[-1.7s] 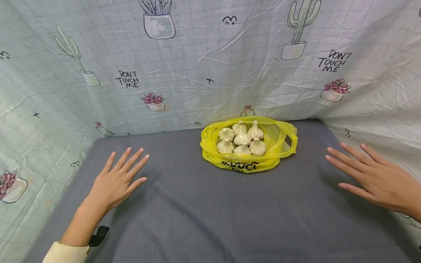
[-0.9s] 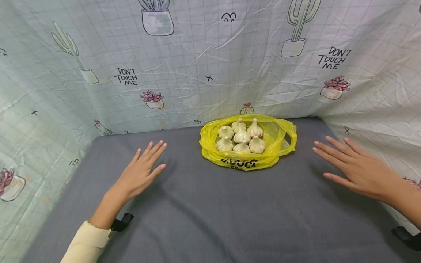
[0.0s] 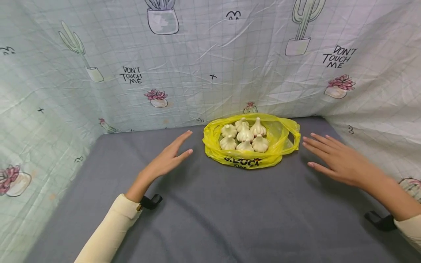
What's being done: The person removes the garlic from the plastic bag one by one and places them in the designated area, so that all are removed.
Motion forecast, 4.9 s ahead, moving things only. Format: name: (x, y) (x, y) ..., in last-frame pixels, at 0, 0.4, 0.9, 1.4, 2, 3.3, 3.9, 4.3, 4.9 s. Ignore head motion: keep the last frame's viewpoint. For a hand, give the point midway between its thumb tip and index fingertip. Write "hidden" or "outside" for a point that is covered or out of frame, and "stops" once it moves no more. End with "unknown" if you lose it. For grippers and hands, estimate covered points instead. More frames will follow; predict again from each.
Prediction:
left hand: (191, 141) (197, 144) (203, 137) (207, 133) (215, 128) (240, 125) (231, 139) stops
right hand: (305, 156) (297, 158) (295, 148) (290, 136) (283, 129) (279, 134) stops

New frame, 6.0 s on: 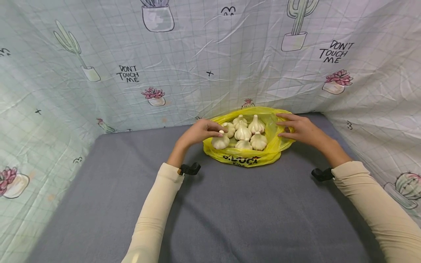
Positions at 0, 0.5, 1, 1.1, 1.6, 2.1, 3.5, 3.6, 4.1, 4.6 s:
white garlic bulb: (220, 141) (216, 144) (211, 149) (209, 150) (200, 150) (189, 148) (162, 133) (160, 133) (153, 133) (153, 134)
left hand: (224, 134) (220, 139) (216, 141) (215, 142) (204, 144) (191, 142) (162, 125) (160, 125) (153, 126) (153, 127)

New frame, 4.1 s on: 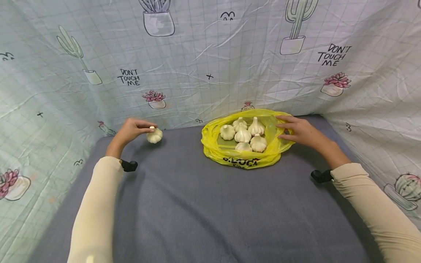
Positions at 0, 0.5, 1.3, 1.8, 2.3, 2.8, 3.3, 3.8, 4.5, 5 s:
left hand: (154, 128) (153, 129) (154, 129) (156, 123) (179, 121) (204, 124) (221, 128) (235, 132) (248, 142) (249, 143)

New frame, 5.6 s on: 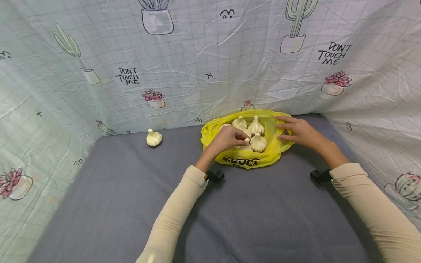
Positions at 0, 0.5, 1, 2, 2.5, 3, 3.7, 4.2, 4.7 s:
white garlic bulb: (243, 146) (242, 146) (236, 146) (226, 143) (218, 143) (209, 143) (200, 142) (195, 142) (188, 141)
left hand: (249, 142) (246, 140) (239, 137) (228, 135) (220, 135) (211, 135) (201, 135) (196, 134) (189, 133)

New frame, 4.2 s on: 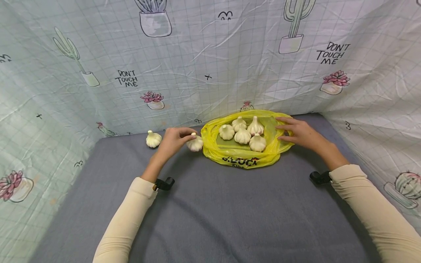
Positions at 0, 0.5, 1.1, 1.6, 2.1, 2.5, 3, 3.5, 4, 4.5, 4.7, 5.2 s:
white garlic bulb: (195, 143) (188, 142) (180, 141) (178, 141) (176, 139) (173, 137) (170, 136) stops
left hand: (195, 135) (188, 135) (181, 134) (178, 134) (176, 134) (174, 132) (170, 131) (167, 130) stops

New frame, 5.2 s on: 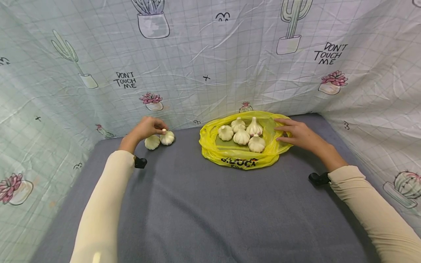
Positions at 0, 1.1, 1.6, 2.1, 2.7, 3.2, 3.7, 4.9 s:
left hand: (165, 132) (186, 126) (206, 127) (218, 128) (225, 128) (226, 127) (225, 124) (219, 121)

